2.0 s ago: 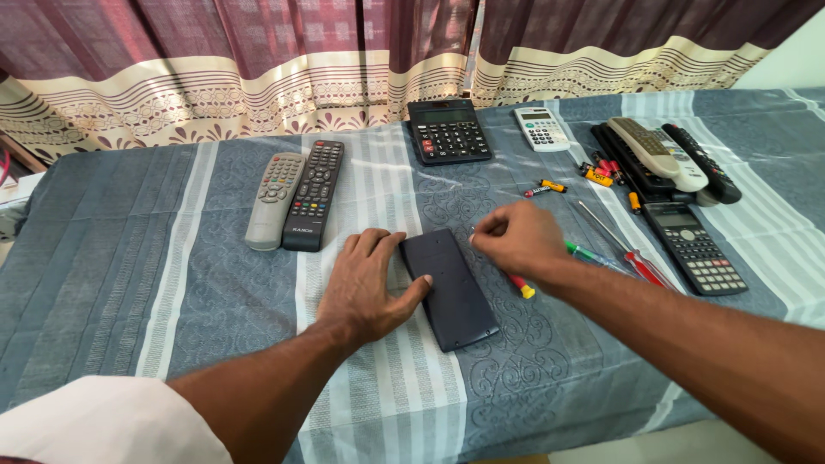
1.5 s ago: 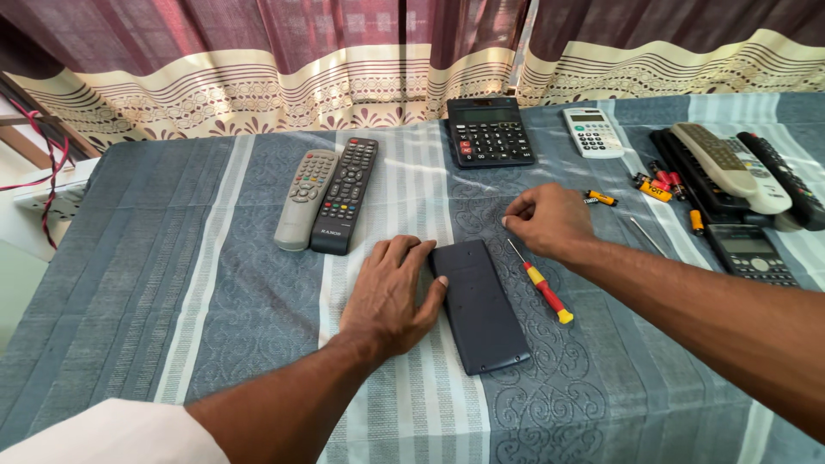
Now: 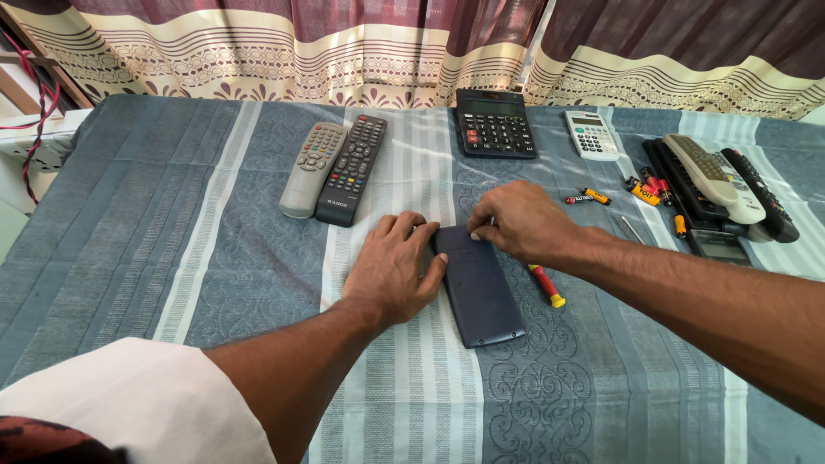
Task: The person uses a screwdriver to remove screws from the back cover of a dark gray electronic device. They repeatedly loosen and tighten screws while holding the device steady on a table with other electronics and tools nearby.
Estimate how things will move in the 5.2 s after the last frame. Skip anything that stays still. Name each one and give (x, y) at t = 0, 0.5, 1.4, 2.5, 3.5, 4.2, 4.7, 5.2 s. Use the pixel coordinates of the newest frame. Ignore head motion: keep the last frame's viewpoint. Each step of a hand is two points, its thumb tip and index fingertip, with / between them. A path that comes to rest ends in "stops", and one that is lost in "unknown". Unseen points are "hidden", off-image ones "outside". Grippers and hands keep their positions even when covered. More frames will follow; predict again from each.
small red and yellow screwdriver: (540, 276) (540, 276) (540, 276) (521, 213) (505, 207) (493, 199) (491, 202) (495, 195)
left hand: (445, 260)/(434, 224) (444, 260)/(434, 225) (444, 261)/(433, 226) (457, 285)/(461, 242) stops
right hand: (478, 234)/(471, 231) (474, 237)/(477, 233) (486, 247)/(479, 235) (518, 218)/(517, 210) (496, 221)/(503, 212) (496, 208)/(495, 196) (485, 194)/(518, 197) (492, 202)/(510, 195)

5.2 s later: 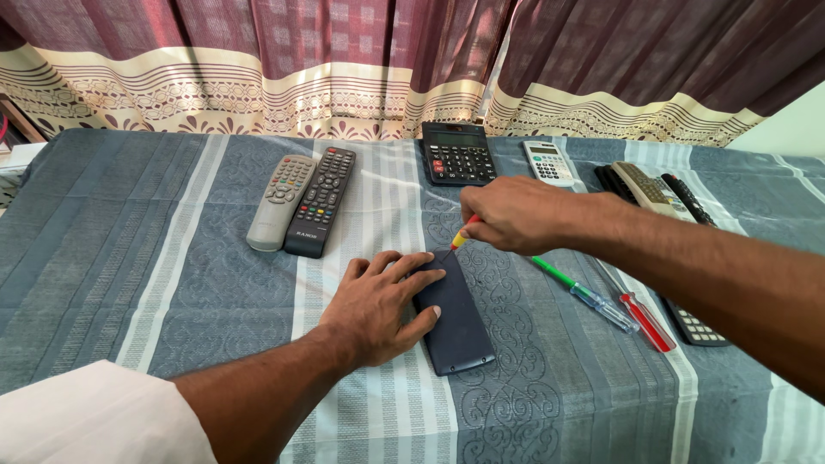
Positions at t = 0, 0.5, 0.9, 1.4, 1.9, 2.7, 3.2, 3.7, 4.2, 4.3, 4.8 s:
right hand: (463, 234)/(479, 227) (471, 237)/(475, 210) (457, 227)/(495, 234) (467, 233)/(471, 219) (457, 224)/(493, 233) (457, 228)/(490, 238) (462, 236)/(479, 228) (470, 241)/(479, 214) (453, 225)/(485, 233) (456, 221)/(489, 234) (459, 236)/(480, 228)

